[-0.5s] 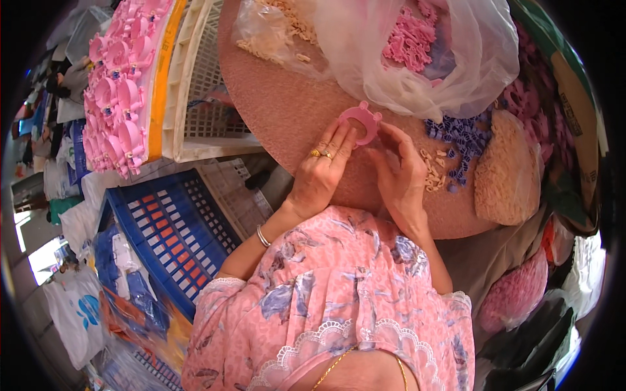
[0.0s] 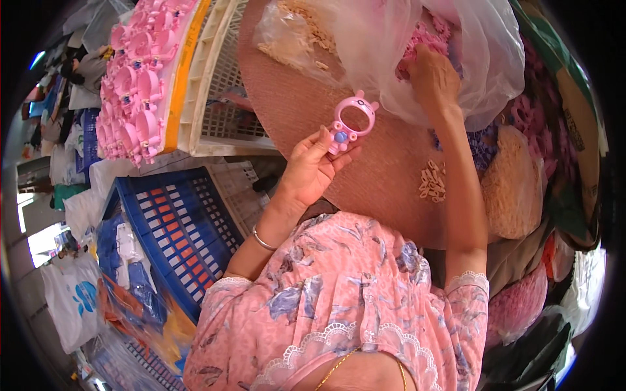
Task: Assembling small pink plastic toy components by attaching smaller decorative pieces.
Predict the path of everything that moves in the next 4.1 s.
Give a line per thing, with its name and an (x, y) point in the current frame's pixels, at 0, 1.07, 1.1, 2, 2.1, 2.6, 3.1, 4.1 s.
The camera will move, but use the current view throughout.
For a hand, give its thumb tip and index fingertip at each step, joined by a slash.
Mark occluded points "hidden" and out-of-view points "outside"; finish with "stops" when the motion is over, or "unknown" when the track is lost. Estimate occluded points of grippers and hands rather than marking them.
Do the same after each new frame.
pink ring-shaped toy body with blue decoration: (352, 121) (360, 121) (360, 120) (375, 134) (377, 137) (349, 119) (364, 129) (365, 134)
small pink plastic piece: hidden (403, 150) (403, 153) (379, 158) (380, 158) (358, 134) hidden hidden
small pink plastic piece: hidden (396, 136) (396, 136) (397, 137) (397, 137) (397, 138) (369, 145) (371, 140)
left hand: (322, 126)/(340, 131) (338, 128)/(349, 123) (339, 129)/(349, 123) (360, 148)/(359, 134) (361, 150)/(360, 137) (329, 128)/(341, 125) (343, 135)/(352, 130) (346, 151)/(353, 143)
right hand: (415, 64)/(416, 59) (399, 156)/(397, 140) (399, 158)/(397, 143) (376, 161)/(386, 152) (374, 160)/(391, 151) (405, 148)/(406, 136) (381, 153)/(375, 146) (371, 145)/(388, 116)

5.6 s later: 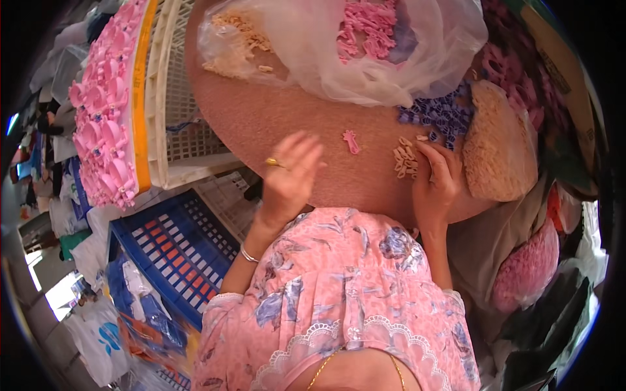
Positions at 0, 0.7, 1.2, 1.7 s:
pink ring-shaped toy body: hidden (515, 66) (497, 63) (465, 55)
left hand: (318, 162)/(320, 144) (343, 166)/(352, 148) (337, 160)/(344, 147) (340, 159)/(349, 146)
right hand: (423, 154)/(422, 143) (485, 113)/(489, 102) (497, 66)/(510, 66) (458, 63)/(470, 45)

